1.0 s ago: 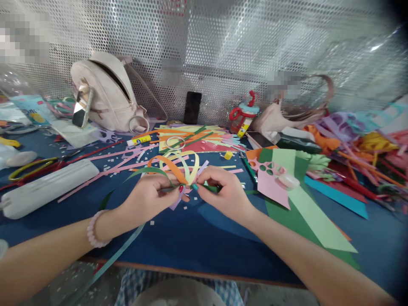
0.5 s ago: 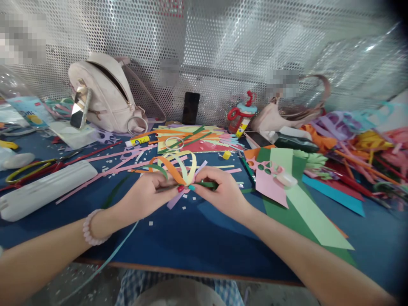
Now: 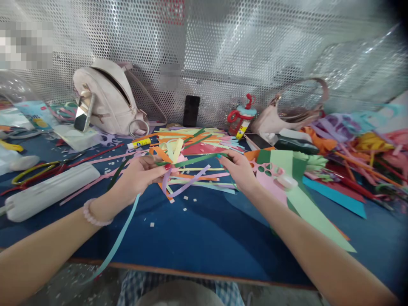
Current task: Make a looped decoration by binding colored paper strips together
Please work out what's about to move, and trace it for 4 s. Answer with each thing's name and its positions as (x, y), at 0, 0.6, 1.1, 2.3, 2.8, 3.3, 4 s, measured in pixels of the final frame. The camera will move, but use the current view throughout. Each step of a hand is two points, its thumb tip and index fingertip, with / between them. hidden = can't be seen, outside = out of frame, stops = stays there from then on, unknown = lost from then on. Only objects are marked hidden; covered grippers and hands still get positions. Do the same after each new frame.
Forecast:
dark green paper strip: (199, 159) (206, 180) (198, 175) (199, 174) (199, 174) hidden hidden
light green paper strip: hidden hidden (193, 183) (193, 189) (234, 201) (207, 189) (212, 181)
right hand: (219, 158)/(219, 160) (203, 179)/(198, 179) (205, 185)/(200, 182) (212, 188)/(205, 193) (257, 197)/(252, 201) (200, 185)/(206, 195) (208, 175)/(212, 179)

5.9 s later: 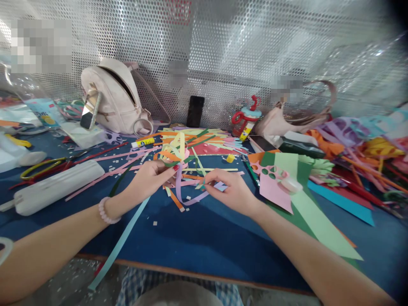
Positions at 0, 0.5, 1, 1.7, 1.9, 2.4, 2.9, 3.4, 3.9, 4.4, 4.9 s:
looped bunch of colored paper strips: (175, 155) (181, 168) (181, 169) (173, 152) (172, 151) (169, 149) (182, 167) (175, 156) (181, 166) (177, 168) (177, 171)
light green paper strip: (202, 171) (224, 168) (238, 180) (203, 198) (199, 200) (203, 198) (226, 215) (197, 179) (194, 182) (194, 188) hidden
left hand: (181, 171)/(179, 178) (187, 187)/(186, 199) (190, 194)/(189, 199) (175, 169)/(175, 177) (175, 166)/(176, 174) (172, 162)/(172, 173) (186, 188)/(192, 181) (180, 178)/(172, 185) (187, 187)/(191, 186) (186, 192)/(168, 199) (187, 197)/(176, 200)
right hand: (207, 185)/(204, 187) (202, 192)/(197, 195) (198, 194)/(194, 194) (206, 192)/(194, 197) (204, 188)/(191, 190) (220, 204)/(217, 200) (199, 197)/(200, 206) (209, 181)/(206, 181) (196, 188)/(197, 190) (194, 190)/(196, 193) (191, 194)/(200, 202)

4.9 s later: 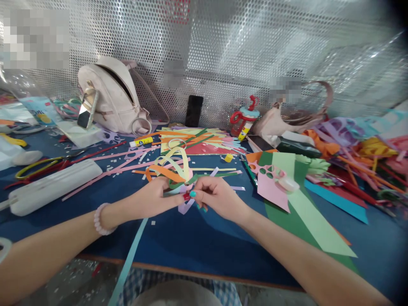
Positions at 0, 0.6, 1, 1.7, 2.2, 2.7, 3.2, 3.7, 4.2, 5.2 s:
looped bunch of colored paper strips: (175, 170) (174, 168) (174, 169) (173, 171) (173, 171) (176, 168) (176, 170) (169, 161) (176, 173) (177, 175)
light green paper strip: hidden hidden hidden hidden hidden (180, 203) (184, 203) (187, 204) stops
left hand: (185, 196)/(174, 199) (184, 194)/(169, 200) (183, 194)/(172, 201) (185, 194)/(189, 195) (186, 194)/(188, 199) (189, 192)/(191, 180) (192, 201)/(191, 186) (181, 178)/(169, 197) (177, 198)/(169, 209) (178, 199)/(175, 208)
right hand: (189, 193)/(198, 201) (194, 186)/(198, 193) (195, 195)/(191, 201) (196, 195)/(190, 202) (199, 195)/(194, 201) (193, 194)/(189, 190) (190, 201)/(193, 197) (204, 187)/(205, 186) (198, 190)/(195, 194) (199, 191)/(196, 194)

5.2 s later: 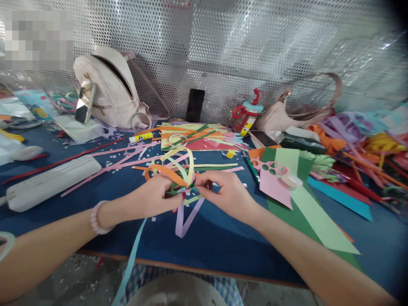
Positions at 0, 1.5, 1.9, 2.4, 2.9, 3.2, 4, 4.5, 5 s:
looped bunch of colored paper strips: (177, 171) (173, 158) (173, 154) (165, 147) (168, 147) (165, 143) (168, 146) (173, 152) (178, 161)
light green paper strip: (191, 200) (191, 175) (201, 185) (229, 182) (219, 188) (215, 187) (234, 191) (222, 209) (261, 243)
orange paper strip: hidden hidden hidden (201, 175) (201, 175) (204, 169) (245, 171) (250, 200) (226, 225)
left hand: (179, 196)/(175, 204) (181, 175)/(178, 185) (179, 168)/(176, 177) (172, 158)/(171, 161) (174, 161)/(170, 164) (164, 149)/(164, 156) (172, 156)/(175, 163) (177, 164)/(181, 174) (184, 180)/(182, 189)
right hand: (200, 187)/(197, 190) (205, 176)/(205, 174) (213, 191)/(211, 183) (229, 162)/(213, 163) (217, 177)/(214, 177) (219, 173)/(217, 172) (318, 126)/(314, 132) (233, 166)/(236, 166) (197, 189)/(192, 191)

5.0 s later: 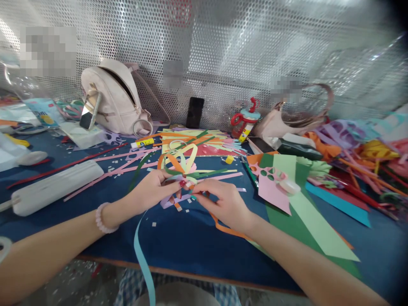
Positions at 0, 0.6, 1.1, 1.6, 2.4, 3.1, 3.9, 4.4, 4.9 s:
looped bunch of colored paper strips: (178, 167) (179, 167) (180, 167) (179, 167) (178, 165) (174, 155) (170, 152) stops
light green paper strip: (258, 247) (260, 255) (261, 257) (259, 254) (255, 249) (215, 199) (214, 200) (214, 199) (209, 201)
orange paper strip: (224, 229) (211, 198) hidden hidden hidden (260, 196) (253, 209) stops
left hand: (184, 185)/(183, 194) (186, 194)/(189, 191) (186, 193)/(187, 191) (187, 192)/(188, 182) (186, 186)/(187, 184) (175, 166)/(181, 171) (171, 162)/(177, 169) (169, 160)/(174, 165) (168, 158)/(176, 163)
right hand: (197, 194)/(192, 196) (197, 194)/(192, 193) (198, 192)/(189, 186) (196, 193)/(187, 188) (197, 190)/(188, 187) (250, 155)/(241, 146) (215, 179)/(211, 176) (213, 181)/(208, 179) (218, 176)/(215, 178)

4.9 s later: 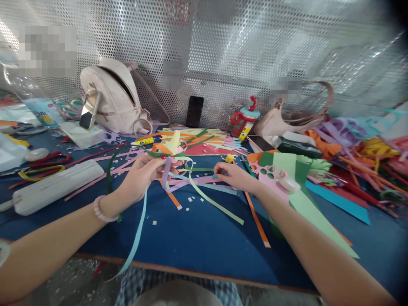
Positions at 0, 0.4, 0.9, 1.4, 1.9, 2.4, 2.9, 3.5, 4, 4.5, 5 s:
looped bunch of colored paper strips: (170, 150) (164, 146) (156, 143) (165, 147) (170, 150) (171, 152) (179, 161) (180, 167) stops
light green paper strip: (209, 200) (205, 207) (188, 197) (191, 199) (191, 199) (193, 201) (199, 203) (199, 204) (199, 203) (197, 201) hidden
light blue paper strip: (217, 188) (217, 188) (217, 188) (217, 188) (220, 181) (257, 147) (194, 183) (195, 183) (195, 183) (195, 182) (192, 184)
left hand: (168, 157)/(176, 162) (160, 152)/(162, 157) (145, 141)/(143, 146) (156, 151)/(152, 158) (170, 160)/(173, 164) (174, 165)/(181, 163) (184, 180)/(188, 179) (190, 184)/(188, 193) (190, 194)/(193, 194) (189, 193)/(193, 195) (189, 198)/(187, 196)
right hand: (217, 175)/(215, 176) (221, 192)/(212, 194) (222, 186)/(218, 184) (242, 191)/(238, 190) (234, 182)/(227, 180) (294, 141)/(296, 139) (202, 181)/(203, 187) (197, 190)/(195, 191) (197, 193)/(194, 193) (199, 193)/(194, 194) (197, 195)/(191, 192)

